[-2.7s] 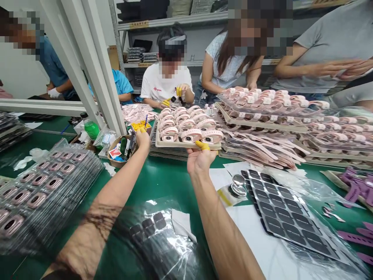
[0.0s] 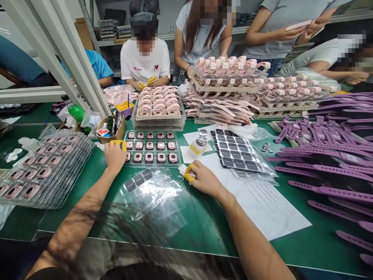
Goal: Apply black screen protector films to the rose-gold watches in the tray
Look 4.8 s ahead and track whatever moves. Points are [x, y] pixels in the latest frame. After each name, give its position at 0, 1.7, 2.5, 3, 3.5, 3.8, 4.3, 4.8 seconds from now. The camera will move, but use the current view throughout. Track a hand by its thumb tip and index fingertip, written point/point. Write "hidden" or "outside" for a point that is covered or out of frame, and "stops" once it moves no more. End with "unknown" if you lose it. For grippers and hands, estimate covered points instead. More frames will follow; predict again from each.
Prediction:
small white wiping cloth: hidden [184, 175] [187, 161] [160, 168] [159, 168] [162, 168] [169, 167] [169, 167]
rose-gold watch body: [173, 158] [154, 171] [157, 172] [157, 175] [155, 175] [138, 156] [141, 165] [142, 166]
left hand: [131, 144]/[129, 145] [159, 182]/[157, 165] [161, 182]/[159, 167] [160, 183]/[160, 171] [159, 183]/[157, 169] [143, 161]/[140, 152] [145, 174]/[142, 160] [146, 173]/[142, 161]

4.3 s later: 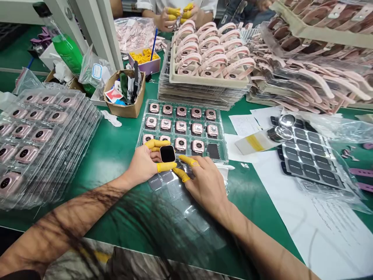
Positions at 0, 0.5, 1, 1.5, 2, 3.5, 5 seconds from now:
rose-gold watch body: [167, 154] [168, 154] [167, 152] [166, 153] [166, 151] [181, 173] [178, 172]
black screen protector film: [181, 165] [181, 166] [179, 165] [180, 163] [181, 163] [184, 173] [179, 173]
left hand: [179, 173]/[169, 146] [180, 171]/[170, 148] [179, 168]/[167, 144] [179, 169]/[167, 144] [178, 167]/[165, 144] [186, 187]/[183, 165] [187, 190]/[180, 165]
right hand: [179, 167]/[177, 159] [178, 166]/[176, 159] [176, 167]/[177, 160] [175, 166]/[177, 157] [176, 164]/[178, 159] [184, 172]/[189, 169] [187, 182]/[180, 167]

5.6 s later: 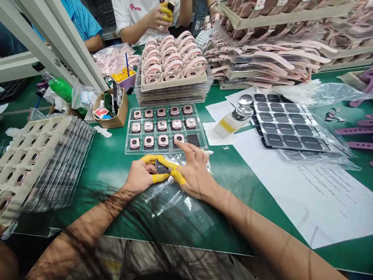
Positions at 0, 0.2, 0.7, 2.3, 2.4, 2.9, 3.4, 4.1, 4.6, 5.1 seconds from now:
small white wiping cloth: [208, 158] [208, 158] [208, 158] [208, 158] [200, 159] [174, 162] [172, 167] [186, 153] stops
rose-gold watch body: [162, 167] [163, 166] [167, 169] [195, 141] stops
rose-gold watch body: [179, 139] [179, 139] [179, 139] [166, 157] [166, 156] [172, 163] [173, 166] [150, 140] stops
black screen protector film: [162, 167] [163, 166] [167, 169] [195, 141] stops
black screen protector film: hidden hidden hidden hidden hidden hidden hidden [151, 170] [154, 171] [165, 167]
left hand: [172, 181]/[164, 160] [173, 182]/[165, 161] [174, 180]/[166, 162] [173, 154]/[166, 150] [174, 157]/[167, 149] [178, 178]/[175, 157] [177, 178]/[175, 160] [160, 152]/[150, 134] [156, 150]/[147, 134] [158, 150]/[147, 135]
right hand: [168, 173]/[160, 163] [167, 176]/[159, 166] [164, 163]/[164, 157] unknown

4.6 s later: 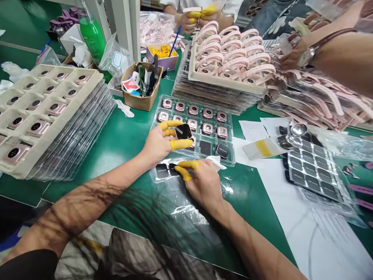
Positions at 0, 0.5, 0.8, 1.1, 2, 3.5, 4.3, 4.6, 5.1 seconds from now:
small white wiping cloth: [216, 163] [216, 163] [216, 163] [216, 163] [216, 163] [218, 159] [206, 169] [200, 171] [211, 162]
rose-gold watch body: [184, 132] [182, 134] [196, 166] [196, 170] [195, 167] [206, 146] stops
rose-gold watch body: [190, 140] [190, 140] [190, 140] [190, 140] [190, 140] [199, 164] [191, 165] [193, 167] [179, 130]
black screen protector film: [174, 169] [193, 169] [209, 170] [202, 170] [196, 167] [206, 146] stops
left hand: [197, 149]/[182, 126] [197, 150]/[182, 127] [204, 183]/[201, 159] [202, 185]/[200, 164] [203, 183]/[198, 162] [213, 188]/[202, 165] [197, 180]/[195, 159] [196, 183]/[196, 163] [184, 139]/[184, 129]

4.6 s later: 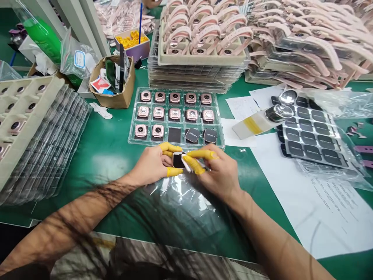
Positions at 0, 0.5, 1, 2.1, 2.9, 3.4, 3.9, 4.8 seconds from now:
small white wiping cloth: [186, 163] [198, 151] [198, 151] [198, 151] [198, 151] hidden hidden [195, 147]
rose-gold watch body: [178, 160] [157, 125] [160, 124] [181, 165] [179, 160] [180, 157] [172, 130] [172, 130]
rose-gold watch body: [158, 131] [158, 131] [158, 131] [158, 131] [158, 131] [158, 131] [155, 128] [170, 152]
black screen protector film: hidden [144, 186] [145, 183] [183, 164] [179, 160] [180, 157] [172, 130] [172, 130]
left hand: [181, 176]/[180, 156] [162, 134]/[160, 123] [163, 135]/[161, 119] [186, 180]/[185, 157] [184, 178]/[181, 154] [187, 174]/[179, 148] [156, 135]/[162, 132] [184, 174]/[175, 146]
right hand: [181, 158]/[179, 157] [154, 182]/[151, 171] [161, 180]/[143, 178] [184, 169]/[189, 163] [181, 176]/[179, 160] [180, 152]/[181, 142] [178, 157]/[172, 153] [191, 162]/[192, 169]

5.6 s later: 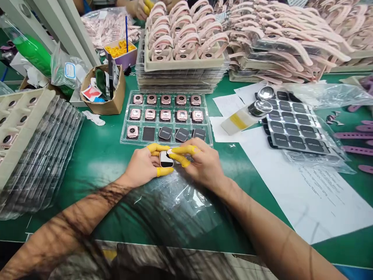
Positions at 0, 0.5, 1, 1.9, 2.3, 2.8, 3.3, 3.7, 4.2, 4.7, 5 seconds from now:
small white wiping cloth: [170, 152] hidden hidden [189, 159] stops
rose-gold watch body: [166, 159] [168, 171] [162, 165] [165, 161] [90, 113] [172, 159] [170, 158] [175, 167] stops
black screen protector film: hidden hidden hidden hidden hidden [170, 213] [167, 224] [174, 167] stops
clear sheet of black protector films: [293, 124] [293, 124] [289, 116] outside [161, 178] [144, 191] stops
left hand: [174, 175]/[170, 153] [179, 180]/[180, 167] [169, 175]/[169, 162] [174, 179]/[170, 156] [117, 113]/[89, 104] [179, 174]/[174, 153] [178, 175]/[173, 152] [177, 176]/[177, 164] [177, 177]/[180, 157] [175, 177]/[179, 157] [177, 178]/[180, 160]
right hand: [171, 158]/[168, 157] [283, 140]/[287, 131] [320, 104]/[323, 112] outside [188, 185]/[182, 183] [174, 210]/[164, 197] [183, 213]/[180, 227] [172, 168]/[179, 162] [172, 166]/[179, 161] [171, 164]/[180, 157] [169, 164]/[175, 154]

